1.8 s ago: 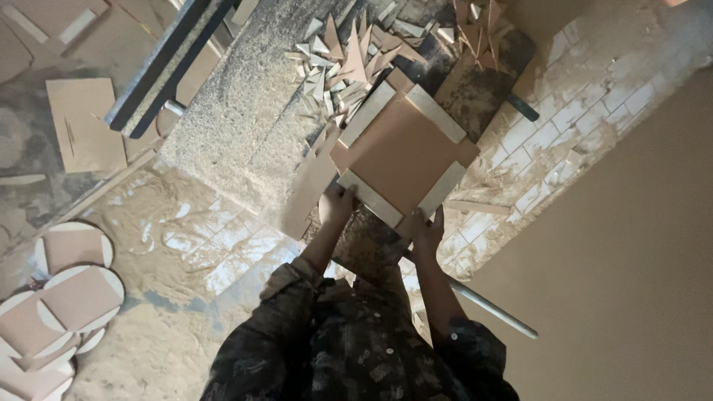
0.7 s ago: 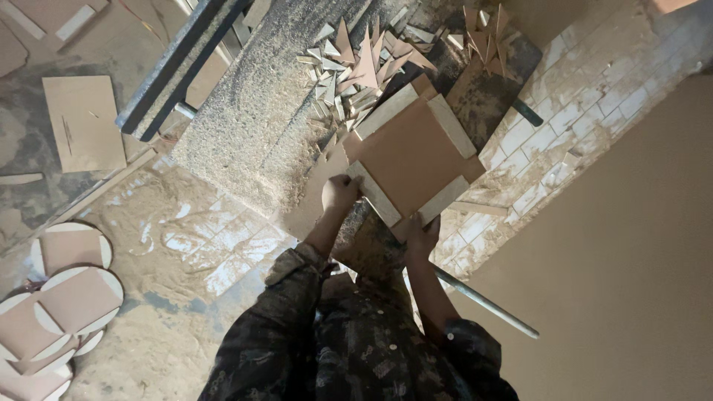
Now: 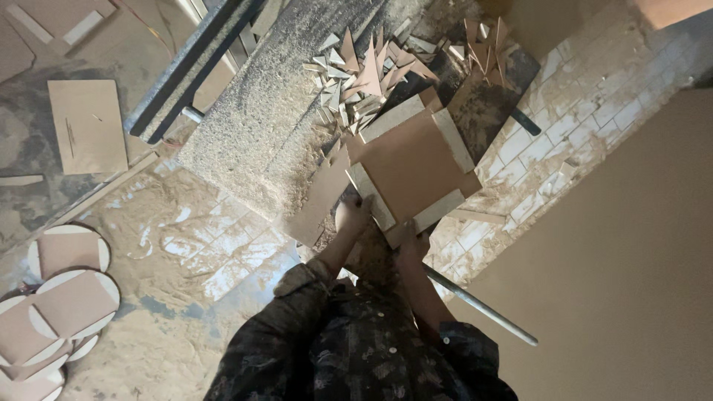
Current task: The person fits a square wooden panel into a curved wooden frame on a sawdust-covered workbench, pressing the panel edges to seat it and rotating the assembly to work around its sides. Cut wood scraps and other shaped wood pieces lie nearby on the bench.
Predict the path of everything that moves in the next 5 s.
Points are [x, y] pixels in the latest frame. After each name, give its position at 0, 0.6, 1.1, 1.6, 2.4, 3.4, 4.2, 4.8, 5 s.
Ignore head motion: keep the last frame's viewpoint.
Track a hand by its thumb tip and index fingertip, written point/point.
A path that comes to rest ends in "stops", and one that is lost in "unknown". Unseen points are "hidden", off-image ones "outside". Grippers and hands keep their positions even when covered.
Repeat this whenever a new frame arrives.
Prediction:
brown wooden panel with pale edge strips: [413, 168] [415, 166] [429, 149] [412, 173] [417, 163] [416, 165] [416, 167] [414, 169] [411, 170]
left hand: [372, 194]/[364, 200] [371, 191]/[363, 196] [383, 152]/[373, 159] [362, 186]/[354, 195] [373, 186]/[361, 200] [365, 174]/[355, 186] [360, 173]/[353, 181] [355, 166]/[347, 174] [355, 160]/[344, 169]
right hand: [411, 217]/[412, 217] [410, 217]/[406, 211] [409, 194]/[400, 197] [409, 224]/[405, 222] [420, 208]/[412, 208] [412, 209]/[403, 211] [416, 206]/[403, 207] [406, 211]/[392, 211] [403, 213]/[385, 211]

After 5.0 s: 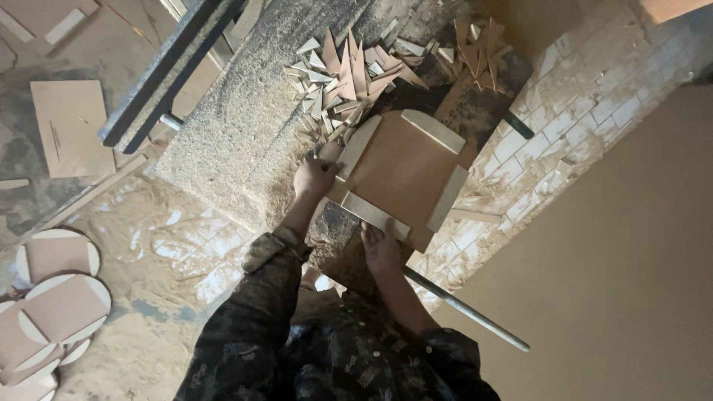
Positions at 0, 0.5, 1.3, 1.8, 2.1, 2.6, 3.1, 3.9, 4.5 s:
brown wooden panel with pale edge strips: [402, 173] [402, 173] [396, 181] [395, 175] [396, 172] [412, 151] [396, 174] [399, 172] [412, 158]
left hand: [345, 164]/[334, 172] [347, 147]/[338, 152] [364, 212]/[360, 222] [358, 195]/[351, 203] [359, 194]/[352, 206] [372, 168]/[362, 177] [353, 188]/[346, 194] [356, 187]/[348, 194] [365, 171]/[354, 182]
right hand: [394, 217]/[376, 215] [393, 223]/[378, 220] [383, 230]/[369, 226] [402, 243]/[388, 235] [420, 215]/[407, 210] [428, 197]/[424, 194] [410, 217]/[402, 212] [370, 225]/[390, 208] [399, 210]/[387, 202]

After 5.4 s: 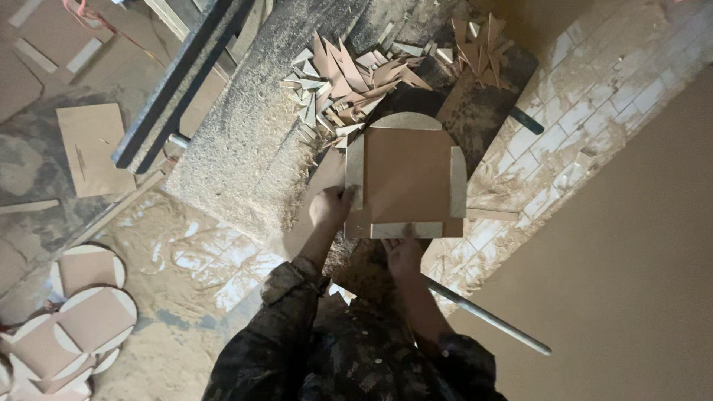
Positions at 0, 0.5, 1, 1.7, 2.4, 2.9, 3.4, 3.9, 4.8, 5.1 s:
brown wooden panel with pale edge strips: [407, 176] [405, 174] [410, 164] [404, 174] [401, 176] [401, 174] [400, 180] [402, 183] [403, 178] [412, 160]
left hand: [357, 189]/[345, 200] [352, 199]/[343, 208] [357, 184]/[348, 192] [346, 180]/[336, 188] [345, 161]/[335, 167] [345, 147]/[332, 151] [364, 207]/[355, 215] [365, 213]/[355, 225] [359, 197]/[353, 212] [369, 175]/[362, 190]
right hand: [411, 221]/[401, 217] [406, 219]/[398, 215] [412, 208]/[403, 201] [392, 216]/[379, 211] [378, 212]/[360, 210] [393, 217]/[375, 213] [386, 227]/[370, 223] [390, 233]/[368, 230] [382, 224]/[365, 220] [390, 202]/[375, 193]

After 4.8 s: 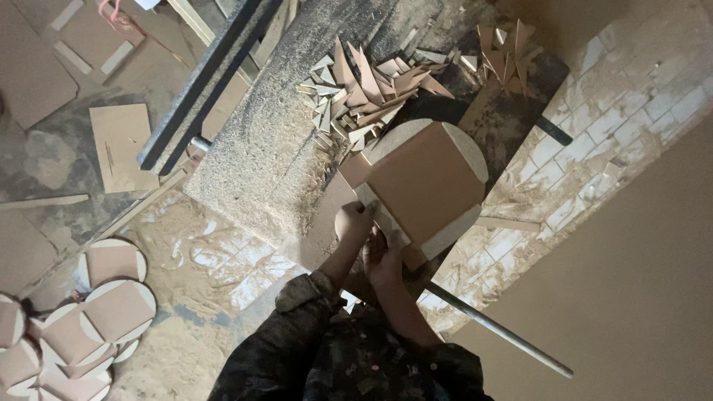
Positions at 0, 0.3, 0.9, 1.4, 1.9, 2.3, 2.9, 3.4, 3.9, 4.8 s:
brown wooden panel with pale edge strips: [421, 185] [431, 168] [425, 175] [423, 178] [422, 182] [422, 180] [426, 177] [429, 181] [443, 159] [426, 182]
left hand: [376, 203]/[368, 218] [386, 181]/[378, 196] [383, 193]/[373, 207] [377, 192]/[368, 201] [377, 191]/[368, 203] [375, 180]/[366, 189] [386, 199]/[376, 207] [385, 202]/[375, 215] [397, 173]/[386, 184] [374, 212]/[364, 223]
right hand: [397, 231]/[380, 226] [406, 209]/[391, 200] [445, 245]/[425, 235] [432, 234]/[418, 236] [426, 239]/[416, 237] [420, 236]/[416, 229] [410, 228]/[393, 228] [409, 229]/[389, 229] [416, 199]/[397, 204] [423, 227]/[412, 224]

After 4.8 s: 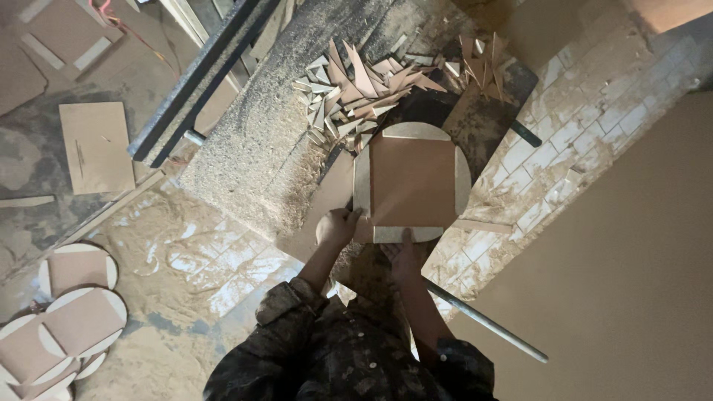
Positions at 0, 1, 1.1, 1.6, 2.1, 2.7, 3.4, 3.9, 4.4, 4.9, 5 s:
brown wooden panel with pale edge strips: [411, 183] [410, 180] [409, 180] [408, 177] [406, 179] [406, 181] [422, 158] [425, 150] [411, 173] stops
left hand: [361, 211]/[351, 222] [356, 194]/[346, 197] [353, 194]/[344, 198] [353, 173]/[340, 182] [356, 156]/[334, 155] [371, 210]/[361, 220] [382, 179]/[373, 190] [388, 170]/[378, 182] [368, 195]/[363, 209] [364, 192]/[359, 201] [364, 192]/[356, 203]
right hand: [408, 226]/[397, 224] [399, 219]/[388, 222] [394, 221]/[382, 222] [392, 215]/[373, 213] [404, 223]/[395, 219] [404, 221]/[388, 218] [413, 196]/[407, 193] [418, 186]/[410, 180] [444, 216]/[428, 213] [436, 218]/[424, 220] [434, 221]/[422, 222]

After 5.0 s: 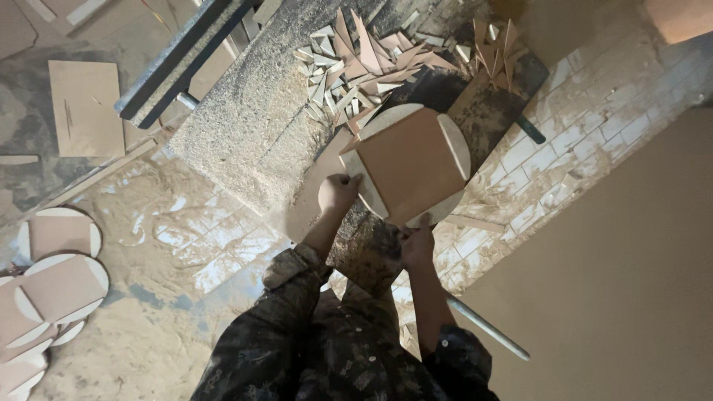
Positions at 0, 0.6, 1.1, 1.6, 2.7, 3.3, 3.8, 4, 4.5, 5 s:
right hand: [429, 212]/[417, 213] [421, 211]/[406, 213] [412, 213]/[402, 209] [414, 211]/[400, 212] [421, 212]/[409, 213] [416, 215]/[409, 214] [413, 214]/[404, 214] [417, 208]/[405, 209] [406, 219]/[402, 218] [400, 216]/[399, 212]

